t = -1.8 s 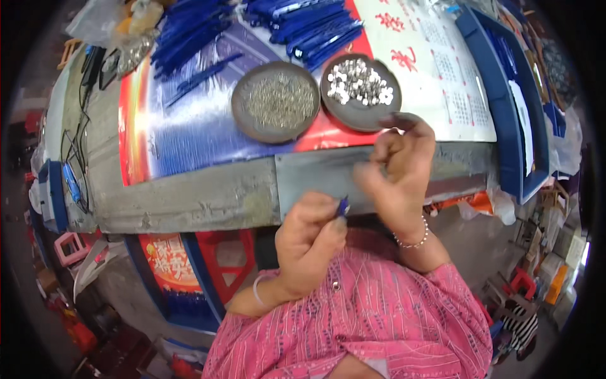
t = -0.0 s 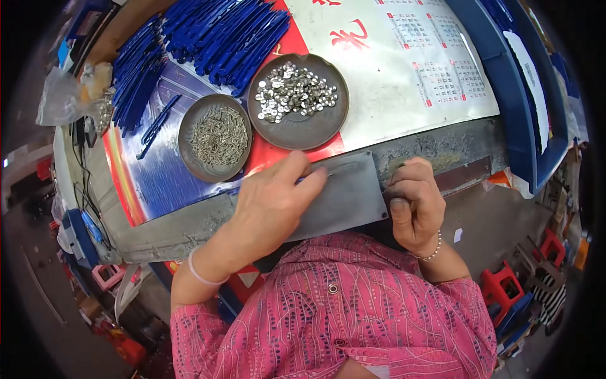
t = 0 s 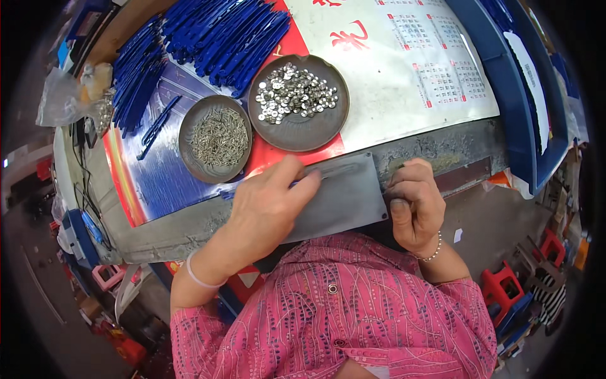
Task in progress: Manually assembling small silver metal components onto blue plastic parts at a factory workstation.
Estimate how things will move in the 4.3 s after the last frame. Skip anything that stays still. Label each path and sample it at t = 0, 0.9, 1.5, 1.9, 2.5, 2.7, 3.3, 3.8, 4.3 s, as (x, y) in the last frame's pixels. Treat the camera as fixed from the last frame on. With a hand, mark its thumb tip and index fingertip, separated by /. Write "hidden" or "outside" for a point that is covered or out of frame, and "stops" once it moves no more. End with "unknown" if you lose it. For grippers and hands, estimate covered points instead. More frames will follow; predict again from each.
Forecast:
blue plastic strip: (270, 186) (306, 193) (300, 230) (300, 244) (307, 236) (308, 233) (305, 233) (300, 244) (305, 241)
left hand: (296, 194)/(312, 177) (305, 204)/(315, 188) (291, 241)/(286, 224) (300, 253)/(289, 239) (304, 249)/(295, 240) (306, 246)/(297, 239) (305, 247)/(297, 241) (300, 255)/(288, 247) (305, 253)/(295, 241)
right hand: (386, 202)/(394, 191) (347, 215)/(353, 203) (293, 246)/(310, 234) (300, 249)/(310, 239) (309, 239)/(314, 232) (308, 240)/(313, 235) (304, 237)/(310, 232) (300, 250)/(306, 240) (303, 236)/(311, 231)

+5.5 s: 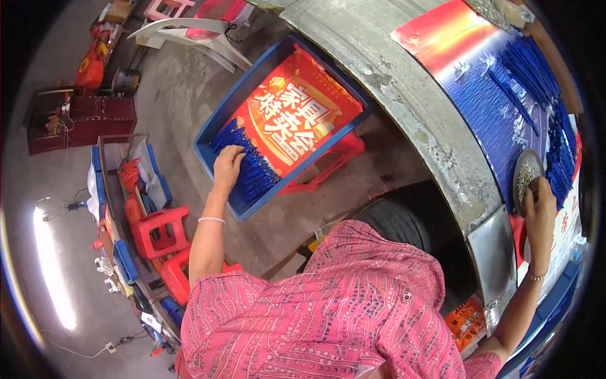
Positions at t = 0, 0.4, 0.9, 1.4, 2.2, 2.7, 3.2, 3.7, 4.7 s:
blue plastic strip: (509, 97) (509, 97) (519, 109) (516, 128) (473, 294) (470, 300) (483, 267) (491, 233) (486, 258)
left hand: (242, 154)/(241, 150) (255, 123)/(257, 116) (522, 119)/(527, 112) (519, 138)/(520, 136) (467, 284)/(490, 287) (463, 292)/(475, 284) (482, 264)/(499, 262) (515, 213)/(520, 212) (500, 255)/(507, 248)
right hand: (532, 190)/(536, 185) (543, 202)/(546, 204) (537, 240)/(541, 232) (505, 285)/(510, 280) (500, 292)/(506, 282) (482, 298)/(488, 291) (489, 284)/(497, 273) (526, 253)/(533, 245) (498, 273)/(507, 274)

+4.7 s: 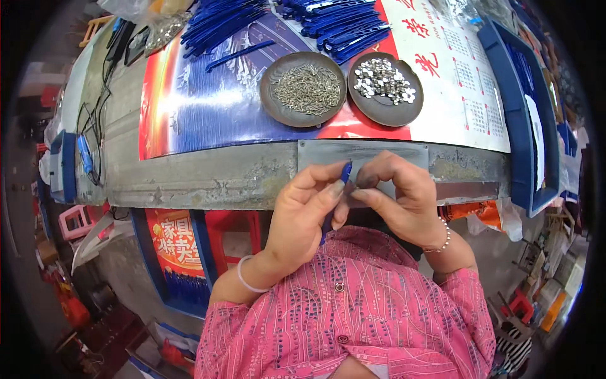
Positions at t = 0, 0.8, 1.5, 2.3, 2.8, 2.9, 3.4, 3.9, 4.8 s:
blue plastic strip: (334, 199) (357, 196) (373, 199) (375, 175) (311, 154) (295, 158) (329, 157) (373, 202) (360, 205)
left hand: (334, 185)/(342, 165) (347, 214)/(350, 194) (367, 215)/(369, 198) (370, 179)/(383, 166) (334, 167)/(351, 158) (316, 169)/(337, 157) (358, 167)/(374, 158) (358, 218)/(360, 194) (350, 219)/(349, 208)
right hand: (360, 194)/(369, 183) (353, 204)/(364, 190) (400, 180)/(408, 167) (437, 183)/(461, 156) (443, 178)/(448, 173) (438, 180)/(444, 174) (397, 203)/(402, 192) (370, 205)/(378, 197) (359, 214)/(365, 205)

